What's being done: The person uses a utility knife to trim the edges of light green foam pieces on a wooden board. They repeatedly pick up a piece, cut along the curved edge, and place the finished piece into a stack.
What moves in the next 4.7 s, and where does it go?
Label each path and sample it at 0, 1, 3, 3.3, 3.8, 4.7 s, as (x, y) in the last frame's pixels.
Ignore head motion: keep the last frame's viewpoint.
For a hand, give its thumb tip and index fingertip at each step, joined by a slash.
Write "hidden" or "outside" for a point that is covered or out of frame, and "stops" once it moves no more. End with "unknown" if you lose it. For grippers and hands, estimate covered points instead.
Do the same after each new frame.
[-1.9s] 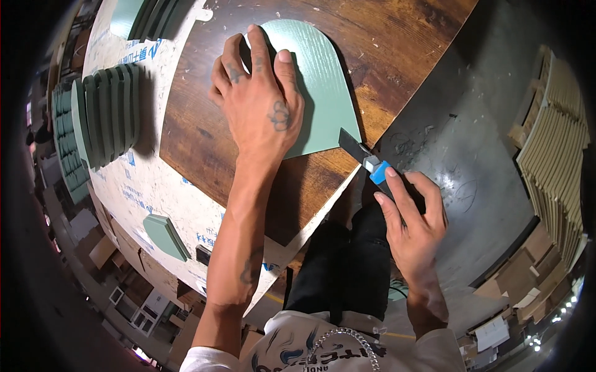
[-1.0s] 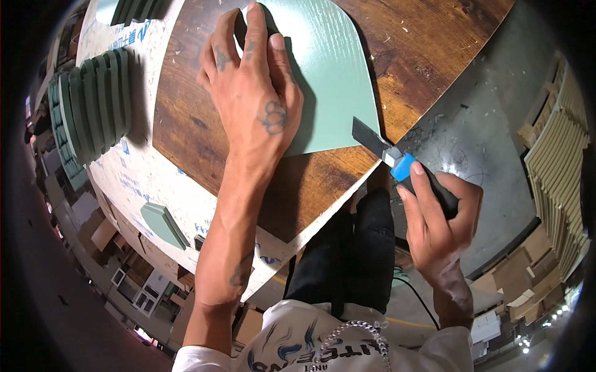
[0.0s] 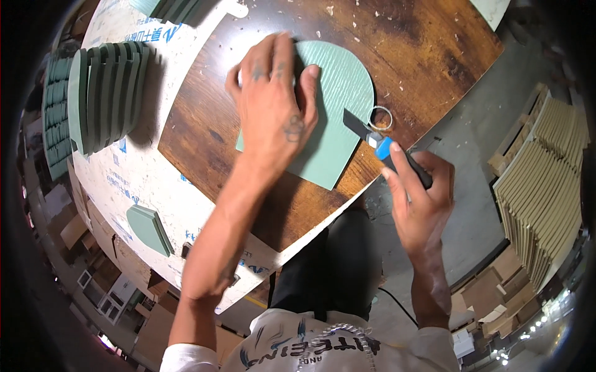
blue and black utility knife: (384, 149) (393, 102) (400, 69) (343, 33) (461, 49) (472, 169)
light green arch-shaped piece: (317, 113) (306, 94) (308, 81) (309, 81) (318, 83) (297, 82)
left hand: (312, 73)/(294, 41) (307, 43)/(296, 22) (269, 60)/(247, 50) (267, 68)/(253, 56) (284, 79)/(272, 37) (264, 40)/(255, 20)
right hand: (385, 173)/(392, 145) (411, 122)/(399, 95) (416, 77)/(391, 50) (364, 40)/(335, 22) (448, 59)/(448, 32) (487, 175)/(470, 146)

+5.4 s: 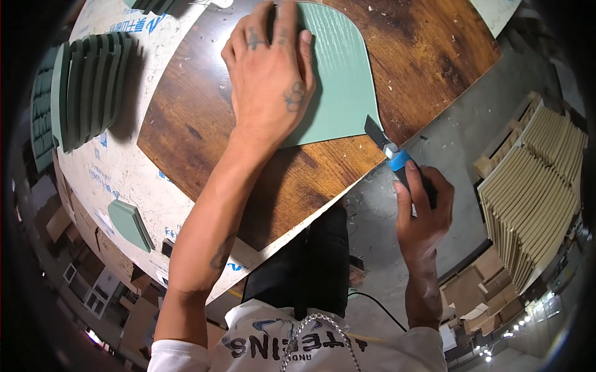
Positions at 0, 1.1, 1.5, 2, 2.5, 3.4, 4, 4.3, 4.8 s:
blue and black utility knife: (399, 161) (423, 186) (410, 177) (413, 159) (415, 156) (408, 151) (392, 139) (387, 145) (402, 147)
light green arch-shaped piece: (321, 79) (305, 80) (306, 84) (306, 91) (305, 92) (301, 88) (297, 76) (300, 77) (304, 78)
left hand: (304, 35)/outside (374, 155)/(322, 87) (370, 143)/(320, 86) (372, 144)/(324, 85) (369, 144)/(323, 86) (334, 162)/(317, 106) (299, 122)/(283, 78) (274, 47)/(245, 18) (274, 54)/(252, 20)
right hand: (393, 186)/(404, 165) (418, 206)/(426, 188) (409, 199)/(423, 175) (420, 184)/(423, 152) (422, 175)/(427, 147) (416, 170)/(419, 143) (402, 163)/(403, 133) (396, 167)/(397, 138) (409, 167)/(410, 136)

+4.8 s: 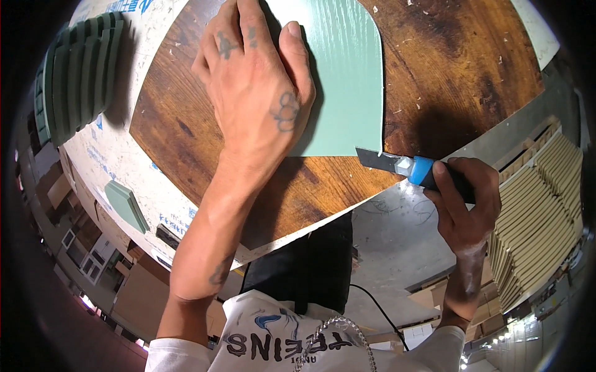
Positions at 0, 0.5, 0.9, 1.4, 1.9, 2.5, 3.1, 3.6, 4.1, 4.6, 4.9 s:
blue and black utility knife: (420, 171) (412, 163) (407, 156) (427, 162) (410, 150) (408, 117) (419, 36) (416, 109) (422, 51) (436, 96) (433, 89)
left hand: (287, 43)/outside (286, 45)/outside (279, 45)/outside (275, 46)/outside (268, 47)/outside (266, 46)/outside (283, 41)/outside (269, 39)/(248, 5) (297, 37)/outside (301, 45)/(274, 4) (298, 48)/(272, 7)
right hand: (422, 193)/(432, 165) (419, 183)/(426, 155) (416, 178)/(421, 149) (437, 179)/(442, 152) (415, 172)/(426, 142) (413, 143)/(425, 109) (446, 67)/(435, 31) (424, 141)/(432, 104) (451, 81)/(438, 38) (438, 123)/(449, 84) (434, 115)/(446, 74)

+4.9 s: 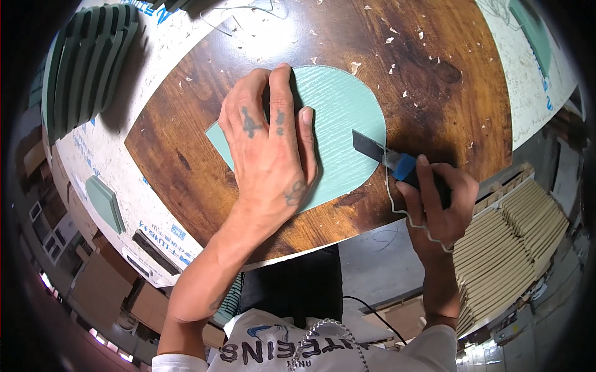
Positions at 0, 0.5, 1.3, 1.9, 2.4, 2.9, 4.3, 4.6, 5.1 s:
blue and black utility knife: (403, 166) (403, 147) (408, 173) (400, 122) (408, 174) (361, 50) (479, 81) outside outside
light green arch-shaped piece: (315, 138) (314, 137) (311, 137) (315, 129) (316, 116) (305, 106) (295, 156) outside hidden
left hand: (300, 111)/(287, 69) (300, 110)/(288, 68) (299, 105)/(290, 67) (304, 101)/(300, 64) (293, 91)/(256, 65) (302, 100)/(264, 64) (209, 135)/(255, 136) (137, 14)/outside (87, 121)/(107, 119)
right hand: (399, 186)/(418, 157) (400, 168)/(418, 138) (402, 192)/(421, 167) (407, 148)/(415, 115) (401, 193)/(421, 162) (378, 69)/(370, 35) (442, 71)/(415, 69) outside outside

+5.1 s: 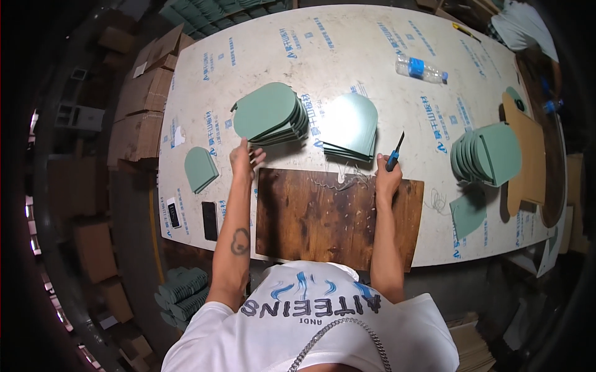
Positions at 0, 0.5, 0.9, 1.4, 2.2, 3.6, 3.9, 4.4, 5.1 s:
blue and black utility knife: (394, 158) (350, 188) (321, 211) (320, 336) (303, 327) (431, 114) (423, 107) (359, 227) (323, 266)
light green arch-shaped piece: (264, 110) (262, 111) (257, 113) (247, 102) (298, 218) (298, 218) (298, 218) (296, 212) (319, 227)
light green arch-shaped piece: hidden hidden hidden hidden (283, 109) (417, 98) (498, 87) stops
left hand: (247, 137)/(251, 144) (254, 128)/(259, 134) (256, 121)/(260, 123) (242, 105)/(242, 111) (318, 139)/(313, 138) (279, 200)/(287, 202) (277, 229)/(285, 231) (279, 206)/(271, 192) (311, 230)/(322, 207)
right hand: (377, 155)/(382, 159) (337, 191)/(347, 187) (317, 216)/(323, 213) (320, 328)/(320, 330) (299, 317)/(297, 318) (424, 103)/(420, 108) (413, 98)/(407, 98) (347, 228)/(346, 230) (321, 259)/(322, 257)

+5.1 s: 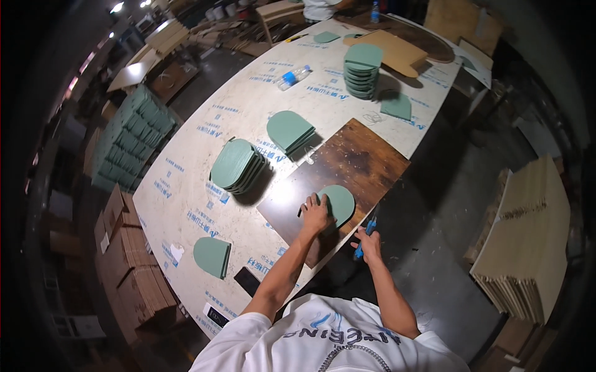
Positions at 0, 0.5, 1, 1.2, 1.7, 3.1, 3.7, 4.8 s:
blue and black utility knife: (367, 232) (371, 252) (391, 246) (383, 265) (361, 272) (378, 249) (354, 261) (359, 251)
light green arch-shaped piece: (333, 206) (337, 225) (345, 234) (348, 234) (347, 234) (340, 211) (336, 231) (334, 231)
left hand: (332, 220)/(322, 196) (340, 222)/(328, 210) (346, 220)/(341, 205) (349, 223)/(347, 211) (353, 224)/(348, 212) (327, 224)/(338, 213) (339, 223)/(332, 207) (328, 226)/(312, 213)
right hand: (359, 227)/(360, 230) (366, 241)/(366, 243) (389, 234)/(385, 239) (376, 264)/(376, 266) (357, 275)/(361, 278) (373, 247)/(370, 247) (351, 268)/(358, 262) (348, 256)/(351, 250)

